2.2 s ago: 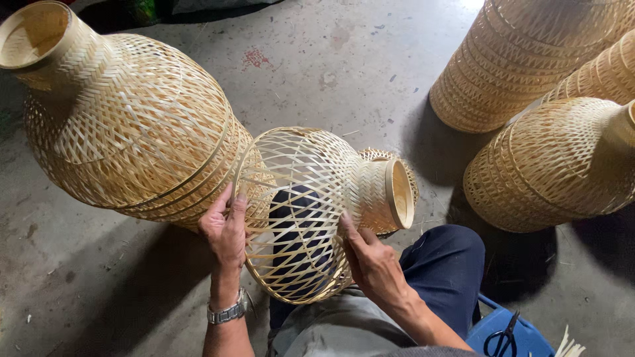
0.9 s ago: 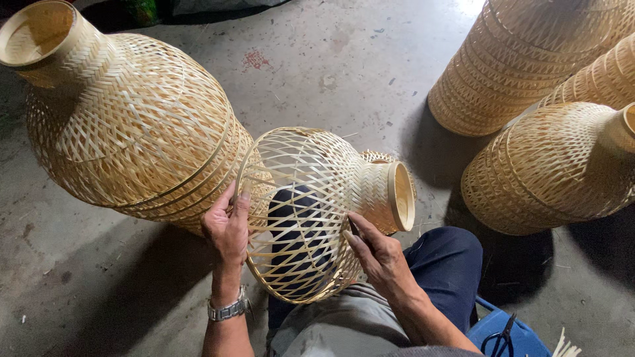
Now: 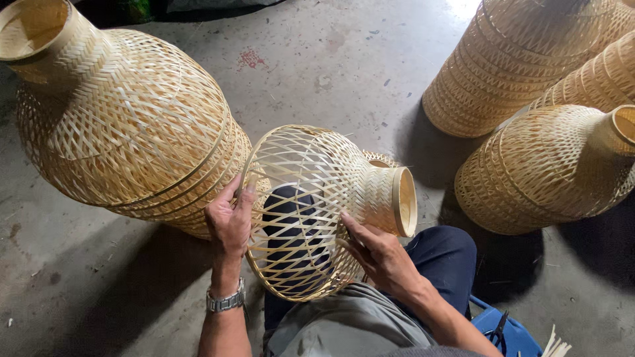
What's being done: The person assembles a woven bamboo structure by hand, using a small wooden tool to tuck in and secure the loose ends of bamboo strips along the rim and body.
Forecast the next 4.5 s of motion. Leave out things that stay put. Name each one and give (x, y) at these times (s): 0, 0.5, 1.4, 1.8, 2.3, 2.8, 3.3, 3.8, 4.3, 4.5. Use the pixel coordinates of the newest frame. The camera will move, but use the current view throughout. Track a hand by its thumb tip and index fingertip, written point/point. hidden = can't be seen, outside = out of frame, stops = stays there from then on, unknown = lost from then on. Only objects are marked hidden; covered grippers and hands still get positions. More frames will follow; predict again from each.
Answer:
woven bamboo lampshade: (324, 208) (331, 208) (338, 208) (346, 210) (335, 212) (335, 213) (332, 212) (333, 211) (352, 188) (358, 185)
wooden-handled knife: (420, 249) (463, 260) (475, 216) (477, 213) (442, 231) (409, 248) (412, 260) (413, 256) (429, 239) (430, 239)
left hand: (251, 187)/(244, 172) (261, 179)/(252, 165) (269, 174)/(259, 159) (282, 173)/(273, 158) (265, 174)/(259, 160) (270, 181)/(246, 162) (327, 232)/(326, 201) (311, 227)/(308, 198) (254, 201)/(270, 194) (272, 198)/(277, 193)
right hand: (344, 247)/(340, 214) (373, 238)/(349, 213) (376, 234)/(354, 215) (377, 239)/(358, 220) (463, 179)/(469, 159) (379, 237)/(391, 237) (369, 245)/(378, 236) (377, 240)/(385, 234) (406, 229)/(414, 229) (410, 230)/(420, 239)

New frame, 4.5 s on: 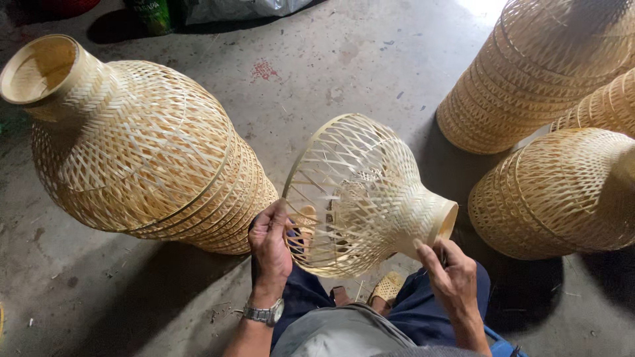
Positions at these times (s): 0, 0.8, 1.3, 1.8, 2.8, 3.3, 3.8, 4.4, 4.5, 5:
woven bamboo lampshade: (365, 198) (374, 189) (371, 192) stops
wooden-handled knife: (439, 259) (445, 259) (443, 263) (438, 257) (428, 273) (423, 276) (422, 275) (421, 277) (420, 278) (414, 283)
left hand: (278, 210)/(283, 204) (341, 217)/(285, 180) (341, 222)/(280, 184) (314, 204)/(276, 173) (321, 214)/(295, 153) (315, 212)/(281, 157) (312, 211)/(277, 158) (311, 216)/(277, 160) (318, 211)/(277, 158) (314, 209)/(282, 150)
right hand: (419, 247)/(429, 256) (424, 246)/(425, 239) (421, 247)/(421, 237) (418, 236)/(419, 229) (406, 257)/(413, 247) (400, 259)/(409, 254) (399, 259)/(406, 254) (400, 260)/(407, 257) (400, 261)/(406, 257) (399, 267)/(402, 263)

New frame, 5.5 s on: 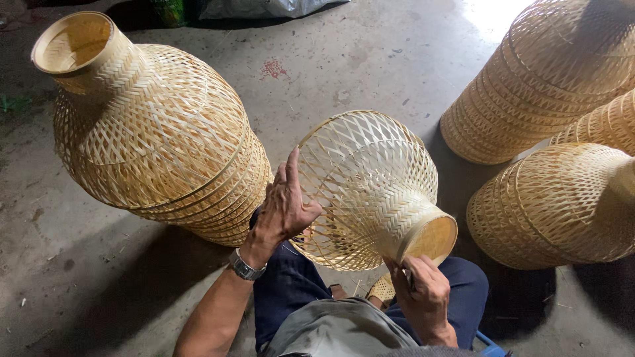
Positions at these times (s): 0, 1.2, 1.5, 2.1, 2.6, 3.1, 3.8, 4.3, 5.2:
left hand: (309, 204)/(289, 147) (312, 200)/(282, 143) (311, 199)/(277, 148) (308, 202)/(276, 157) (303, 205)/(276, 160) (308, 194)/(277, 153) (295, 190)/(276, 161) (312, 199)/(279, 152) (302, 199)/(276, 143)
right hand: (393, 265)/(399, 262) (386, 269)/(393, 267) (391, 269)/(396, 263) (384, 271)/(389, 266) (384, 268)/(389, 264) (385, 268)/(391, 265) (382, 268)/(388, 265) (386, 269)/(390, 264) (378, 275)/(386, 268)

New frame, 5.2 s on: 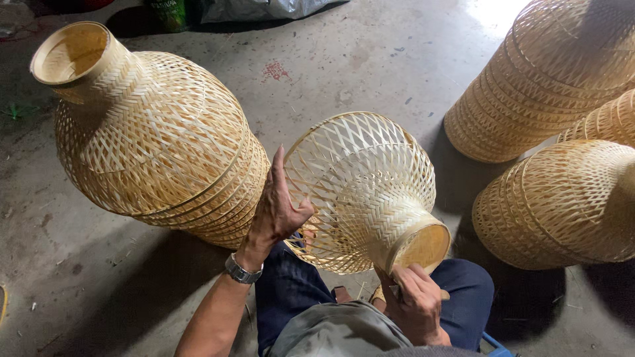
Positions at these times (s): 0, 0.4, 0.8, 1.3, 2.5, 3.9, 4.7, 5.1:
woven bamboo lampshade: (363, 194) (366, 194) (366, 210) (355, 220) (342, 220) (347, 218) (340, 217) (339, 217)
wooden-handled knife: (413, 292) (422, 290) (451, 249) (460, 239) (387, 272) (402, 295) (397, 260) (380, 249)
left hand: (303, 200)/(276, 145) (305, 198)/(274, 154) (299, 174)/(285, 152) (292, 211)/(324, 199) (288, 219)/(327, 193) (294, 237)/(326, 201) (287, 225)/(315, 193) (284, 226)/(314, 193)
right hand: (381, 276)/(389, 269) (394, 272)/(400, 268) (429, 232)/(436, 232) (434, 230)/(434, 226) (363, 260)/(361, 245) (362, 271)/(360, 242) (376, 257)/(377, 241) (352, 246)/(376, 256)

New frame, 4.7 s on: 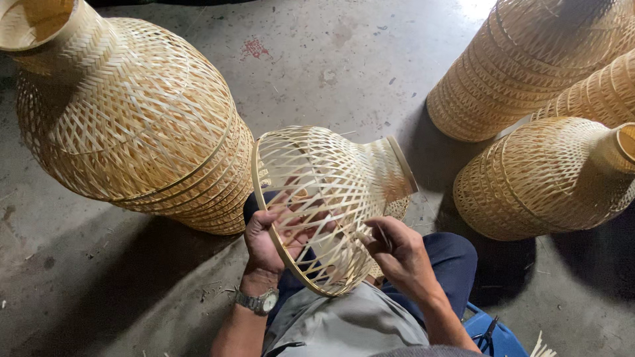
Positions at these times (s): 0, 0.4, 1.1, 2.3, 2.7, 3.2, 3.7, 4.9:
woven bamboo lampshade: (327, 202) (327, 203) (326, 203) (339, 203) (340, 204) (340, 206) (342, 205) (349, 204)
wooden-handled knife: (385, 243) (368, 233) (430, 209) (409, 272) (390, 272) (393, 275) (394, 275) (392, 269)
left hand: (274, 213)/(302, 179) (271, 213)/(300, 179) (258, 204)/(292, 175) (282, 208)/(320, 188) (284, 215)/(319, 194) (286, 216)/(320, 193) (287, 218)/(320, 191) (290, 220)/(326, 195)
right hand: (365, 241)/(365, 225) (340, 231)/(365, 240) (401, 197)/(425, 177) (370, 236)/(364, 211) (357, 251)/(344, 222) (363, 254)/(351, 223) (365, 256)/(352, 226) (365, 244)/(350, 209)

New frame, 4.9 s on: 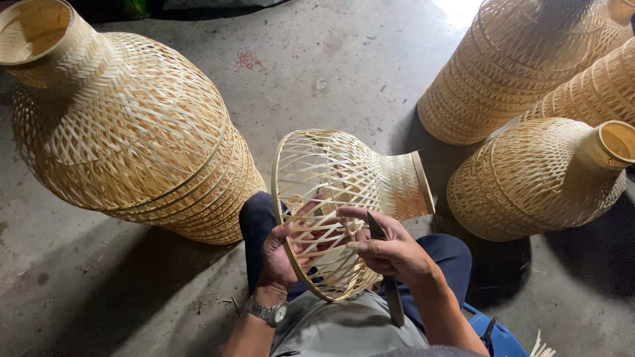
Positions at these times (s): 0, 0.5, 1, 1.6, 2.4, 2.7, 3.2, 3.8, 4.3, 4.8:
woven bamboo lampshade: (343, 207) (346, 207) (343, 207) (335, 210) (331, 207) (331, 207) (322, 210) stops
wooden-handled knife: (387, 270) (373, 241) (409, 252) (391, 239) (381, 287) (381, 289) (409, 221) (411, 190) (395, 252) (391, 254)
left hand: (285, 225)/(320, 200) (291, 224)/(321, 206) (292, 227)/(323, 199) (280, 222)/(313, 189) (263, 211)/(294, 183) (262, 213)/(295, 184) (246, 203)/(280, 175) (252, 220)/(298, 202) (281, 220)/(316, 204) (279, 226)/(314, 208)
right hand: (360, 246)/(344, 213) (347, 246)/(346, 223) (333, 243)/(341, 194) (367, 235)/(376, 207) (336, 266)/(332, 235) (339, 274)/(331, 235) (382, 214)/(397, 187) (390, 178)/(398, 186) (336, 250)/(337, 215) (326, 254)/(330, 216)

